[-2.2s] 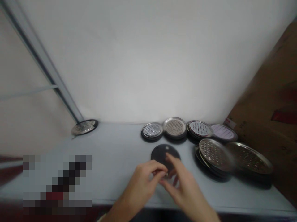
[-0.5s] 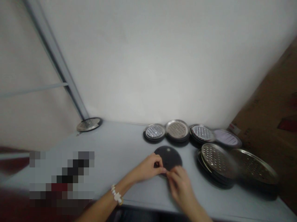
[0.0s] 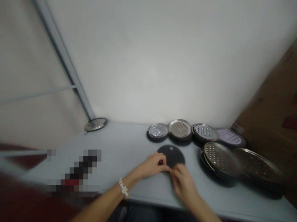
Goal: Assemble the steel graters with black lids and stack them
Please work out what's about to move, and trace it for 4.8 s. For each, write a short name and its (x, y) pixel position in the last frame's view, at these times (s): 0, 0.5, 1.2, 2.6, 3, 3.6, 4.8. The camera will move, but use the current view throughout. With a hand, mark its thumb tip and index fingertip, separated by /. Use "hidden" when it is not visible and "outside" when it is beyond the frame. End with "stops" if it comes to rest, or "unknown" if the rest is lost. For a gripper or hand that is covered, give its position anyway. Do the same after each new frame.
round steel grater with black lid: (171, 158) (171, 159) (171, 158) hidden (97, 122) stops
round black lid: (158, 135) (158, 135) (158, 135) (158, 135) (158, 135) (157, 142) (156, 166)
thin perforated disc: (158, 130) (158, 130) (158, 130) (158, 130) (158, 130) (158, 137) (162, 167)
rimmed perforated steel grater plate: hidden hidden hidden hidden hidden (158, 139) (161, 169)
left hand: (169, 169)/(166, 167) (171, 169)/(172, 166) (174, 169)/(173, 163) unknown

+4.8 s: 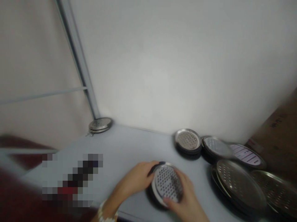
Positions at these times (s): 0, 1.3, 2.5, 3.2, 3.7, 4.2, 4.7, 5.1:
round black lid: (162, 183) (166, 185) (158, 181) (145, 174) (143, 171) (134, 158) (136, 156) (136, 156)
thin perforated disc: (168, 183) (174, 179) (176, 177) (183, 174) (187, 171) (193, 170) (195, 169) (190, 169)
rimmed perforated steel grater plate: (167, 186) (170, 188) (165, 183) (152, 175) (170, 190) (177, 197) (171, 187) (148, 167)
plain round steel tray: hidden hidden hidden hidden (168, 185) (177, 193) stops
left hand: (156, 174)/(164, 165) (156, 173)/(161, 164) (149, 167)/(152, 163) (138, 160)/(140, 152) (156, 167)/(161, 164) (144, 159)/(147, 153) (157, 167)/(158, 171) (139, 151)/(140, 154)
right hand: (168, 198)/(174, 171) (176, 189)/(182, 169) (186, 181)/(185, 169) (195, 180)/(194, 167) (198, 175)/(199, 167) (203, 175)/(204, 166) (206, 175)/(207, 165) (199, 182)/(195, 163)

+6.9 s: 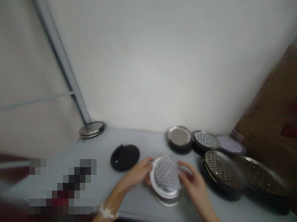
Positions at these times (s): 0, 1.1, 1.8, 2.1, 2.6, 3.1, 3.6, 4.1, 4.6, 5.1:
thin perforated disc: (168, 175) (187, 164) (187, 164) (187, 163) (188, 163) (186, 164) (175, 171) (175, 172) (174, 169) (179, 170)
rimmed perforated steel grater plate: (165, 176) (141, 164) (143, 166) (140, 156) stops
plain round steel tray: (168, 187) (168, 187) (172, 188) (164, 181) (165, 156) (165, 157) (174, 164) (176, 169) (175, 168) (179, 169)
left hand: (156, 165)/(157, 165) (153, 172)/(153, 168) (156, 183)/(154, 185) (150, 166)/(151, 164) (151, 161)/(151, 163) (154, 159)/(152, 150) (166, 167)/(162, 157) (168, 168)/(168, 163) (166, 166)/(165, 164) (163, 160)/(164, 170)
right hand: (178, 172)/(177, 163) (197, 164)/(198, 158) (198, 163)/(199, 157) (198, 163)/(198, 157) (198, 163)/(198, 157) (195, 164)/(196, 158) (175, 177)/(179, 159) (184, 169)/(185, 154) (186, 166)/(182, 168) (188, 163)/(186, 160)

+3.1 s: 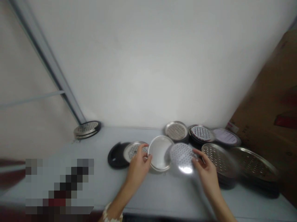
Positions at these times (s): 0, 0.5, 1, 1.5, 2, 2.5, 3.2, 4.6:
thin perforated disc: (183, 158) (172, 165) (172, 167) (172, 163) (176, 165) (180, 161) (179, 172) hidden
rimmed perforated steel grater plate: (136, 152) (136, 152) (136, 152) (136, 152) (136, 152) (137, 152) (164, 157) (172, 165)
plain round steel tray: (161, 153) (170, 159) (173, 163) (171, 163) (176, 164) (180, 161) (175, 164) (172, 168)
left hand: (151, 155)/(149, 147) (163, 162)/(160, 152) (166, 163)/(166, 158) (163, 161)/(163, 159) (160, 156)/(161, 165) (139, 162)/(144, 162) (153, 150)/(151, 148) (162, 160)/(160, 155)
right hand: (192, 157)/(193, 151) (173, 171)/(176, 154) (181, 163)/(182, 148) (182, 160)/(179, 162) (185, 157)/(183, 154) (188, 155)/(188, 153) (182, 157)/(182, 151) (186, 157)/(181, 151)

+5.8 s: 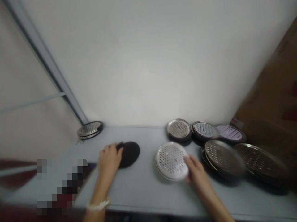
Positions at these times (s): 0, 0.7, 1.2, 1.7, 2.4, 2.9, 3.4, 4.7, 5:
round black lid: (126, 154) (141, 174) (142, 176) (146, 175) (150, 159) (136, 177) (137, 178) (153, 170) (157, 169)
rimmed perforated steel grater plate: (173, 160) (149, 178) (149, 180) (149, 176) hidden hidden hidden hidden hidden
plain round steel tray: (172, 163) (149, 181) (149, 184) (149, 178) hidden hidden hidden hidden hidden
left hand: (121, 147)/(116, 144) (137, 158)/(141, 155) (139, 159)/(142, 159) (148, 163)/(149, 156) (142, 157)/(143, 153) (131, 154)/(138, 151) (126, 161)/(133, 160) (152, 178)/(150, 155) (158, 186)/(155, 156)
right hand: (184, 155)/(181, 157) (158, 195)/(163, 165) (157, 208)/(159, 170) (154, 194)/(160, 164) (168, 175)/(171, 161) (172, 173)/(173, 162) (172, 175)/(170, 167) (175, 174)/(168, 165) (177, 174)/(174, 177)

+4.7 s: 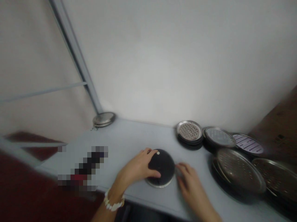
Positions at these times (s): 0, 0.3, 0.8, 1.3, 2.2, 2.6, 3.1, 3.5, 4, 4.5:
round black lid: (160, 168) (163, 167) (165, 163) stops
small metal clip: hidden hidden hidden (175, 172) (175, 172) (183, 174) (177, 172) (179, 179) (180, 183) (179, 174)
small metal ring: hidden hidden hidden hidden hidden (185, 175) (180, 171) (181, 178) (182, 183) (181, 173)
left hand: (158, 175)/(158, 152) (163, 184)/(162, 154) (174, 166)/(175, 160) (178, 172)/(176, 171) (176, 169)/(177, 168) (184, 177)/(184, 170) (178, 170)/(178, 169) (179, 178)/(181, 180) (180, 183)/(180, 185) (178, 176)/(181, 177)
right hand: (181, 176)/(175, 166) (183, 176)/(180, 178) (189, 175)/(185, 179) (178, 175)/(174, 177) (189, 178)/(184, 180) (184, 172)/(183, 179) (178, 172)/(180, 171) (178, 186)/(176, 195) (180, 192)/(177, 201) (176, 177)/(179, 193)

